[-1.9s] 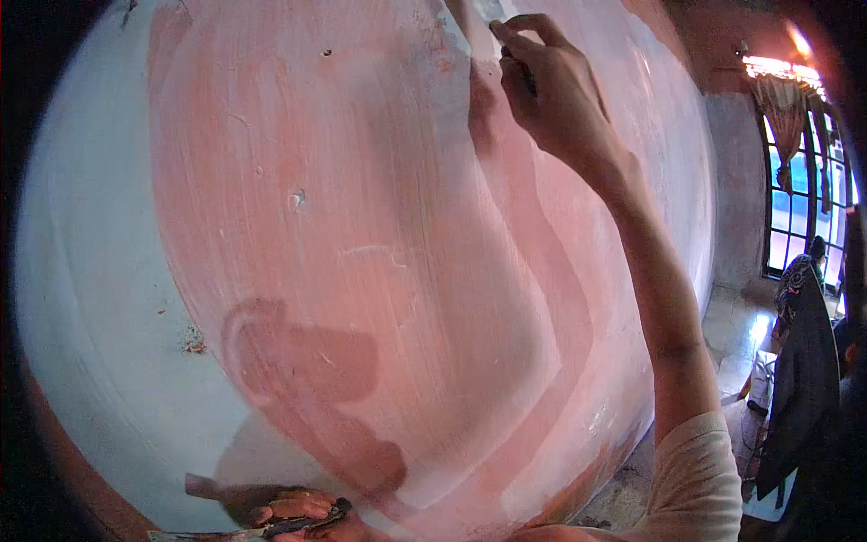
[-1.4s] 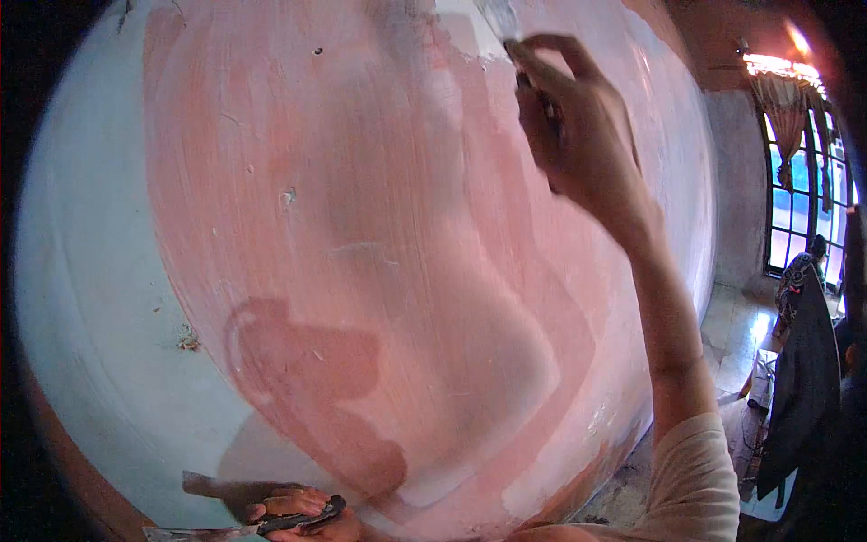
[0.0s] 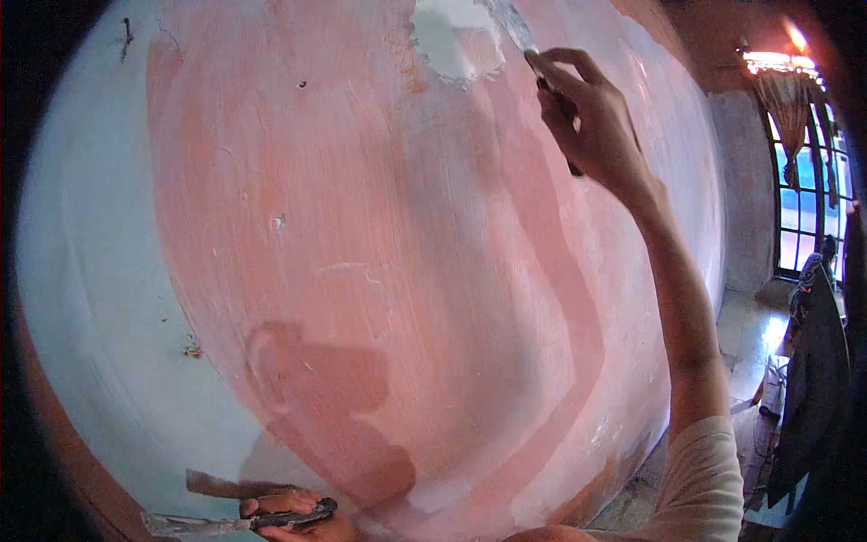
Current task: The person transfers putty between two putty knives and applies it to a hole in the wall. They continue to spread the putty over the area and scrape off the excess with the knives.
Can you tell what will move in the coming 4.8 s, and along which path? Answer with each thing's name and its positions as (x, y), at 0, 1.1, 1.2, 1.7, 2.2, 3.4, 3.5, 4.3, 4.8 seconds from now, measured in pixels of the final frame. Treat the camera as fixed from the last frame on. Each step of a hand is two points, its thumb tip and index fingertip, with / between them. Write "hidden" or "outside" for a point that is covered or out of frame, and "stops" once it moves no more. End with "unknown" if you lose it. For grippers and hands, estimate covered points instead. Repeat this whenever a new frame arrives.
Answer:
metal putty knife with dark handle: (528, 54) (577, 84) (571, 78) (549, 66) (550, 64) (512, 66) (511, 65) (488, 106) (446, 80)
left hand: (257, 535)/(273, 504) (254, 529)/(255, 490) (251, 525)/(242, 490) (249, 528)/(226, 490) (262, 537)/(236, 498) (253, 528)/(231, 489) (255, 529)/(230, 491) (258, 537)/(255, 505) outside/(266, 516)
right hand: (549, 94)/(528, 57) (628, 108)/(592, 87) (623, 97)/(586, 79) (602, 80)/(569, 71) (601, 82)/(572, 72) (574, 82)/(535, 68) (572, 81)/(534, 67) (549, 163)/(507, 126) (505, 141)/(465, 99)

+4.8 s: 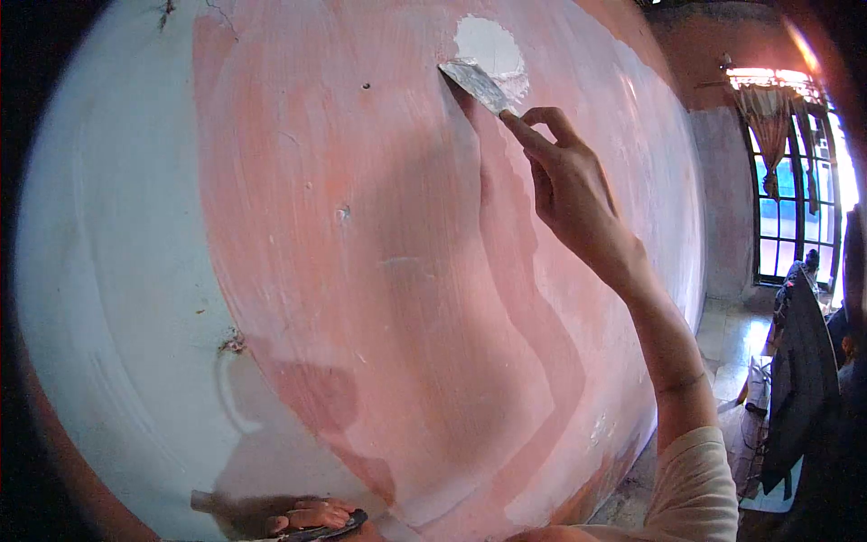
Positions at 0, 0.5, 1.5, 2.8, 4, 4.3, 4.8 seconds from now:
metal putty knife with dark handle: (493, 99) (518, 6) (563, 98) (566, 59) (539, 5) (634, 151) (623, 361)
metal putty knife with black handle: (291, 537) (281, 537) (275, 533) (261, 534) (262, 538) (363, 443) (594, 370)
left hand: outside/(300, 526) outside/(308, 524) outside/(307, 508) outside/(286, 512) outside/(242, 519) (414, 469)/(372, 452) (596, 384)/(599, 388)
right hand: (540, 157)/(510, 117) (551, 39)/(525, 9) (595, 142)/(576, 112) (602, 87)/(582, 69) (560, 34)/(541, 9) (651, 205)/(642, 177) (644, 372)/(633, 357)

